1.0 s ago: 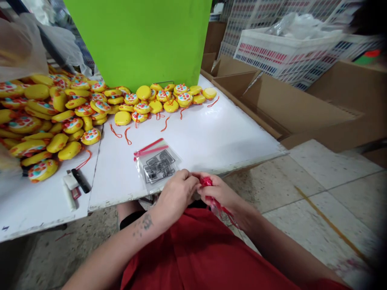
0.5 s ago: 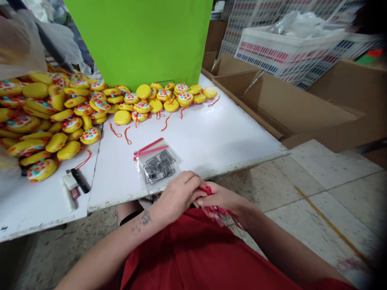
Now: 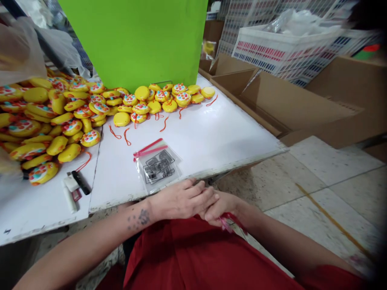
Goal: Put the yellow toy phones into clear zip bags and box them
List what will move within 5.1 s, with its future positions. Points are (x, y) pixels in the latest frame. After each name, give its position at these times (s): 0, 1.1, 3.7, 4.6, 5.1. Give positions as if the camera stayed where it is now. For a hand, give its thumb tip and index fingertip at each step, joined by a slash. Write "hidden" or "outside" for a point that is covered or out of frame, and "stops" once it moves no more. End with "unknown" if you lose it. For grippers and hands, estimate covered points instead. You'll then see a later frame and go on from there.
bunch of pink strips: (226, 222) (220, 158) hidden hidden hidden
yellow toy phone: hidden hidden hidden (132, 110) (145, 115)
left hand: (202, 205)/(216, 199) (215, 180)/(209, 197) (238, 235)/(247, 232) (120, 130)/(118, 126) (123, 127)/(113, 123)
right hand: (207, 221)/(216, 220) (210, 155)/(218, 164) (316, 213)/(300, 201) (136, 109)/(138, 112) (121, 105)/(127, 106)

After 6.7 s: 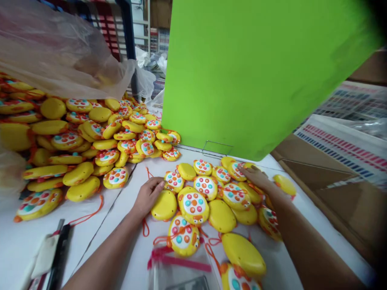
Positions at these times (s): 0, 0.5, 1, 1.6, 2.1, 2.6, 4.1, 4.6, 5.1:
yellow toy phone: (284, 185) hidden hidden outside outside outside outside outside outside
clear zip bag: (181, 274) (181, 274) (181, 274) outside outside outside outside outside outside
left hand: (164, 182)/(167, 182) (163, 181)/(166, 182) (158, 181)/(161, 181) outside outside outside outside outside outside

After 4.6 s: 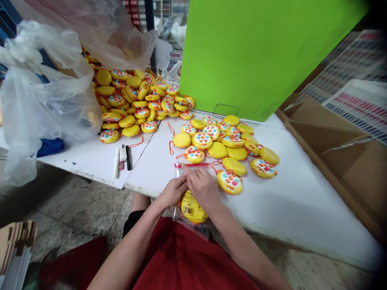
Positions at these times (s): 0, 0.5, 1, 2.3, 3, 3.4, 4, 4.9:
yellow toy phone: (193, 207) (196, 205) (197, 204) outside hidden hidden hidden hidden
yellow toy phone: (230, 181) (230, 181) (230, 181) (230, 181) (234, 177) (214, 171) (203, 187) (202, 209)
clear zip bag: (192, 211) (198, 207) (198, 207) outside hidden hidden hidden hidden
pink peel-off strip: hidden (266, 212) (268, 203) stops
left hand: (193, 184)/(196, 186) (192, 181)/(195, 181) (193, 182)/(195, 182) (201, 198)/(204, 192) (206, 188)/(202, 185) (206, 189)/(204, 187) (206, 187)/(203, 186) (200, 178)/(196, 173)
right hand: (190, 176)/(183, 166) (289, 210)/(282, 200) (214, 186)/(212, 185) (293, 187)/(290, 173) (231, 181)/(239, 171) (218, 176)/(221, 162) (211, 169)/(209, 164) (217, 178)/(218, 166)

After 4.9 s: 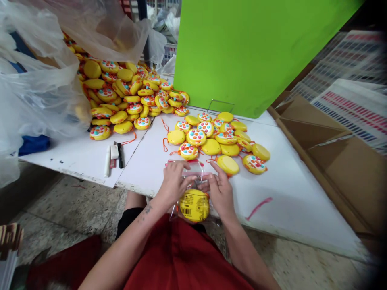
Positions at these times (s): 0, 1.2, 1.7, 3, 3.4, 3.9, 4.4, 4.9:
yellow toy phone: (194, 205) (200, 198) (198, 197) (208, 194) (376, 171) hidden hidden hidden
yellow toy phone: (228, 165) (228, 165) (228, 165) (228, 165) (228, 165) (220, 175) (215, 172) (209, 174)
clear zip bag: (193, 201) (198, 198) (196, 199) (205, 194) (370, 170) hidden hidden hidden
clear zip bag: hidden hidden hidden (180, 189) (195, 194) (194, 201) stops
pink peel-off strip: hidden (218, 173) (242, 184) (255, 191) stops
left hand: (193, 175)/(189, 170) (193, 178)/(198, 177) (191, 177)/(191, 179) (187, 173)/(184, 183) (192, 185)/(194, 177) (197, 185)/(192, 179) (199, 185)/(197, 173) (198, 184)/(199, 174)
right hand: (210, 175)/(211, 162) (234, 175)/(234, 168) (256, 189)/(252, 178) (228, 182)/(230, 168) (278, 173)/(288, 164) (225, 175)/(218, 174) (216, 177)/(231, 164) (224, 179)/(226, 165)

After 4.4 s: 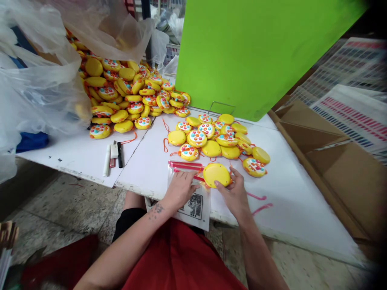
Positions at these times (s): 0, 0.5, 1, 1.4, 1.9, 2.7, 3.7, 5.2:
yellow toy phone: (216, 175) (215, 177) (209, 170) (195, 185) (194, 183) (194, 198) stops
pink peel-off strip: hidden hidden hidden hidden hidden (202, 178) (246, 201) (259, 205)
left hand: (199, 187)/(197, 174) (198, 186)/(199, 176) (198, 187)/(201, 183) (198, 182)/(196, 181) (198, 185)/(195, 183) (188, 174)/(187, 168) (188, 177)/(192, 180) (187, 177)/(186, 184)
right hand: (216, 180)/(231, 167) (225, 182)/(227, 167) (218, 169)/(221, 158) (195, 169)/(187, 166) (205, 180)/(200, 171) (221, 173)/(222, 162) (265, 197)/(262, 193) (215, 182)/(213, 173)

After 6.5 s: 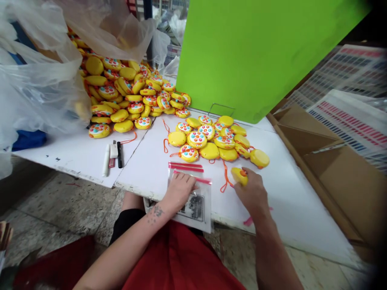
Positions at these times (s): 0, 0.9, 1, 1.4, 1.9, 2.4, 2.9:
yellow toy phone: (240, 176) (198, 176) (194, 178) (195, 189) (195, 192) (196, 199) (198, 204)
clear zip bag: (193, 205) (193, 207) (193, 207) (193, 207) (193, 207) (197, 197) (201, 207)
left hand: (198, 188)/(193, 186) (196, 185)/(191, 184) (196, 184)/(189, 184) (197, 185)/(193, 183) (196, 183)/(194, 183) (189, 176)/(184, 164) (196, 182)/(204, 178)
right hand: (238, 182)/(241, 169) (202, 174)/(204, 168) (200, 174)/(199, 171) (198, 177)/(193, 173) (208, 181)/(204, 172) (220, 176)/(222, 163) (200, 179)/(196, 162)

